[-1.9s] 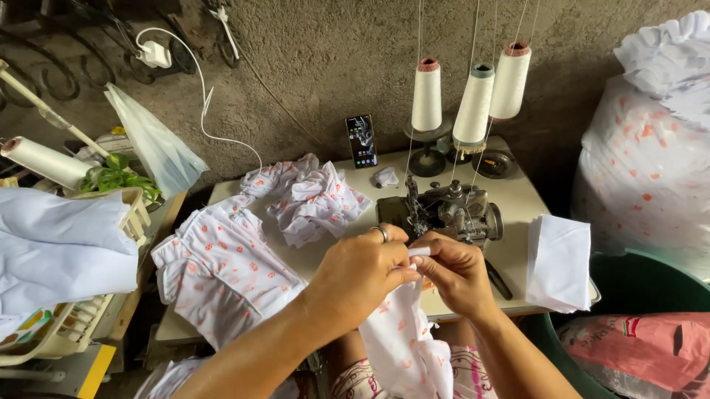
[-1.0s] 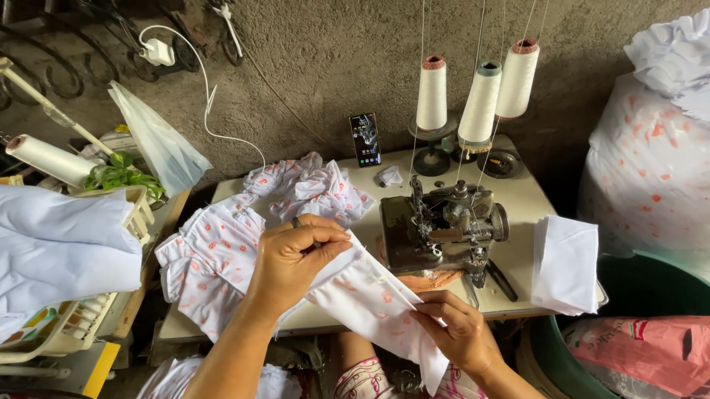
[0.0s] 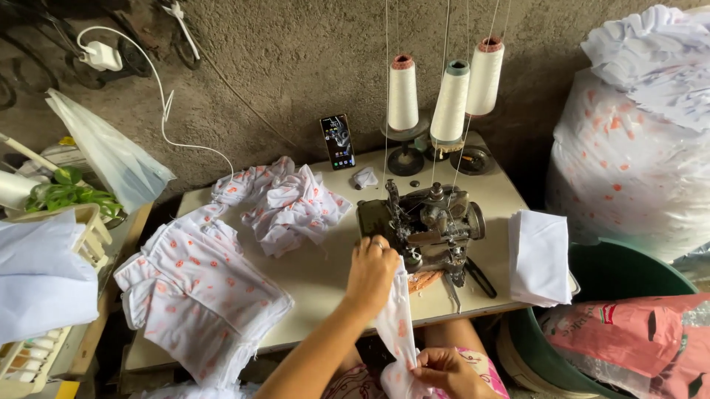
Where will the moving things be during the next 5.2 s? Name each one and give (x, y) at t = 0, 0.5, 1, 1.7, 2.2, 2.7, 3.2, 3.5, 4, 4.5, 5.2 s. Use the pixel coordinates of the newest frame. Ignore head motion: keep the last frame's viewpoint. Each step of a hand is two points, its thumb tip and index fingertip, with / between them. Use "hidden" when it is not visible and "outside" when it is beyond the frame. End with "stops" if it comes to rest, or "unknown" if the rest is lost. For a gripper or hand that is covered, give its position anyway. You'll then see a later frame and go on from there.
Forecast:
white baby pants with orange print: (397, 327) (412, 328) (413, 330) (403, 318) (397, 314) (396, 298) (395, 271) (400, 284) (399, 278) (401, 277) (388, 283)
left hand: (388, 262)/(389, 259) (404, 279)/(402, 253) (397, 275)/(406, 252) (409, 273)/(406, 256) (412, 278)/(407, 260) (409, 274)/(377, 222) (419, 311)/(403, 294) (382, 341)/(373, 347) (437, 340)/(437, 334) (457, 361)/(462, 361) (332, 222)/(329, 240)
right hand: (414, 370)/(418, 375) (437, 357)/(434, 354) (436, 353)/(431, 349) (421, 333)/(420, 336) (414, 301)/(412, 306) (413, 280)/(409, 287) (424, 319)/(416, 321) (441, 344)/(435, 337) (446, 346)/(442, 331) (453, 357)/(453, 344) (441, 359)/(434, 339)

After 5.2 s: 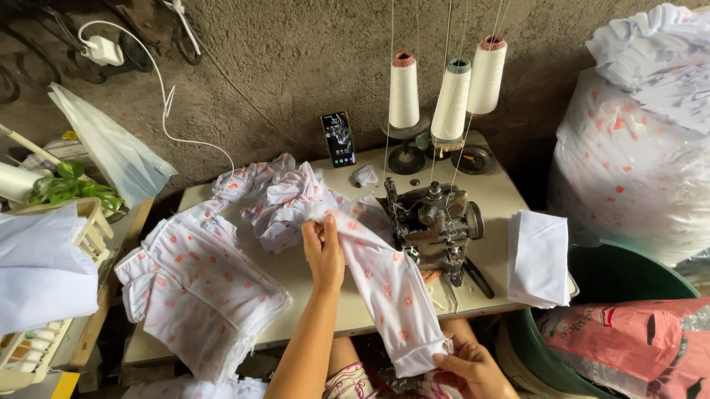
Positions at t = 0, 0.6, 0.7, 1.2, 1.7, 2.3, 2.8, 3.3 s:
white baby pants with orange print: (383, 279) (383, 286) (381, 280) (388, 293) (387, 279) (380, 270) (377, 251) (371, 232)
left hand: (328, 218)/(325, 236) (364, 264)/(362, 269) (355, 265)/(341, 276) (401, 269)/(401, 253) (406, 275)/(401, 257) (387, 235)/(374, 214) (368, 201)/(366, 207) (357, 186)/(354, 187)
right hand: (435, 356)/(428, 336) (427, 364)/(427, 355) (419, 360)/(415, 355) (429, 370)/(433, 365) (414, 349)/(416, 351) (411, 311)/(419, 303) (402, 286)/(401, 273) (401, 276)/(400, 257)

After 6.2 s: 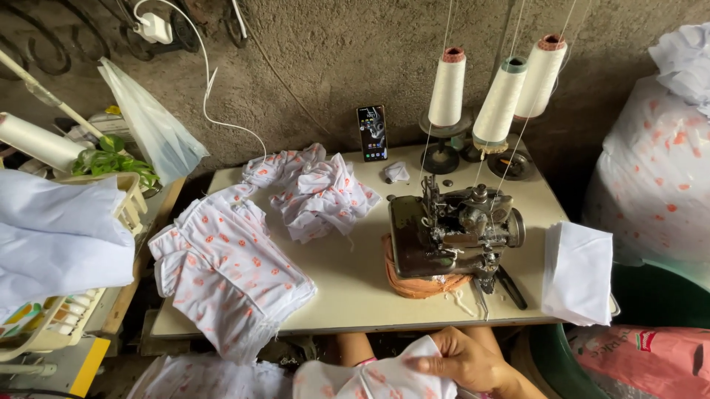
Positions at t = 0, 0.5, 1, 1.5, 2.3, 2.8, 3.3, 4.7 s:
white baby pants with orange print: (375, 379) (330, 377) (246, 329) (149, 242) (224, 280) stops
white baby pants with orange print: hidden hidden hidden hidden (316, 179) (314, 165) (294, 343) (317, 356)
metal tweezers: (480, 299) (480, 299) (480, 299) (480, 299) (480, 299) (480, 299) (462, 273) (471, 271)
right hand: (414, 362)/(405, 374) (406, 343)/(401, 348) (296, 257)/(294, 253) (245, 227)/(245, 215) unknown

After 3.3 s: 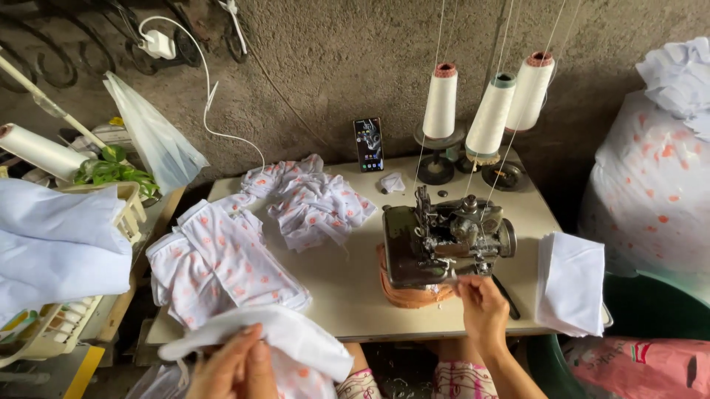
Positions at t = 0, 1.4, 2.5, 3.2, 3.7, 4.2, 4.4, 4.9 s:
white baby pants with orange print: (283, 349) (307, 363) (328, 356) (415, 346) (402, 340) (433, 365) (427, 367) (391, 332)
metal tweezers: (453, 283) (462, 281) (471, 309) stops
left hand: (260, 340)/(257, 331) (296, 349)/(293, 338) (324, 330)/(323, 333) (413, 301)/(402, 304) (339, 289)/(341, 280) (436, 381)/(455, 381) (421, 305)/(427, 295) (407, 270)/(409, 265)
right hand: (460, 285)/(457, 280) (451, 281)/(459, 270) (678, 321)/(701, 318) (427, 370)/(470, 298) (438, 321)/(441, 296) (433, 294)/(437, 290) (438, 298)/(431, 295) (402, 327)/(405, 318)

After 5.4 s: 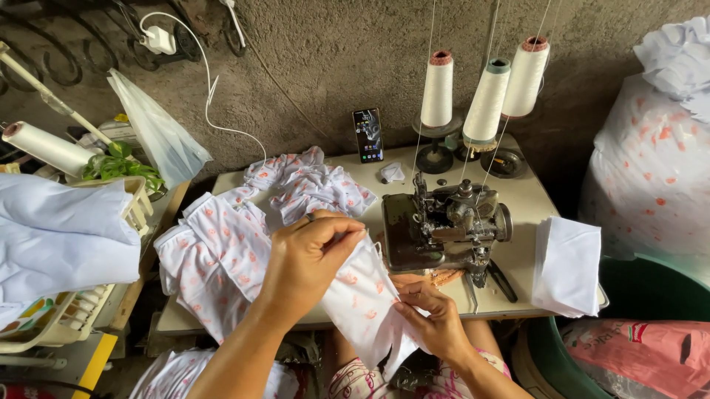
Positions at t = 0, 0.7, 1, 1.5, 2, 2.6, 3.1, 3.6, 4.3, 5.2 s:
white baby pants with orange print: (366, 299) (390, 290) (412, 308) (426, 315) (425, 315) (426, 313) (422, 308) (419, 298) (415, 287) (422, 275)
left hand: (362, 234)/(362, 229) (378, 230)/(380, 227) (424, 243)/(425, 234) (420, 274)/(422, 244) (428, 261)/(429, 241) (439, 275)/(427, 245) (429, 263)/(426, 243) (436, 269)/(431, 250) (429, 261)/(431, 247) (427, 328)/(425, 326)
right hand: (398, 307)/(392, 299) (418, 323)/(424, 320) (426, 352)/(428, 355) (440, 361)/(439, 357) (439, 357)/(435, 354) (441, 353)/(438, 352) (434, 333)/(435, 336) (435, 305)/(432, 308) (437, 274)/(430, 280) (458, 345)/(455, 340)

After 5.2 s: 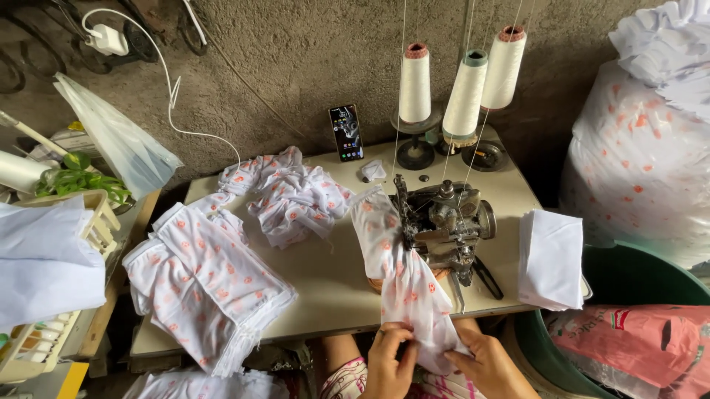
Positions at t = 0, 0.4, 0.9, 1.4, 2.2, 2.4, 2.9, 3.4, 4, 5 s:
white baby pants with orange print: (406, 283) (413, 284) (413, 286) (412, 290) (407, 279) (407, 279) (413, 283) (392, 286) (399, 286) (392, 292)
left hand: (413, 340)/(411, 338) (407, 331)/(400, 315) (400, 332)/(401, 329) (427, 363)/(423, 365) (458, 348)/(454, 346) (460, 350)/(460, 344) (418, 300)/(454, 300) (341, 225)/(344, 238) (356, 269)/(352, 284) (359, 258)/(346, 270)
right hand: (446, 354)/(442, 348) (466, 352)/(461, 326) (483, 347)/(481, 341) (476, 348)/(474, 341) (467, 348)/(464, 334) (472, 348)/(465, 335) (491, 336)/(501, 329) (451, 367)/(453, 346) (477, 356)/(480, 345) (439, 354)/(443, 355)

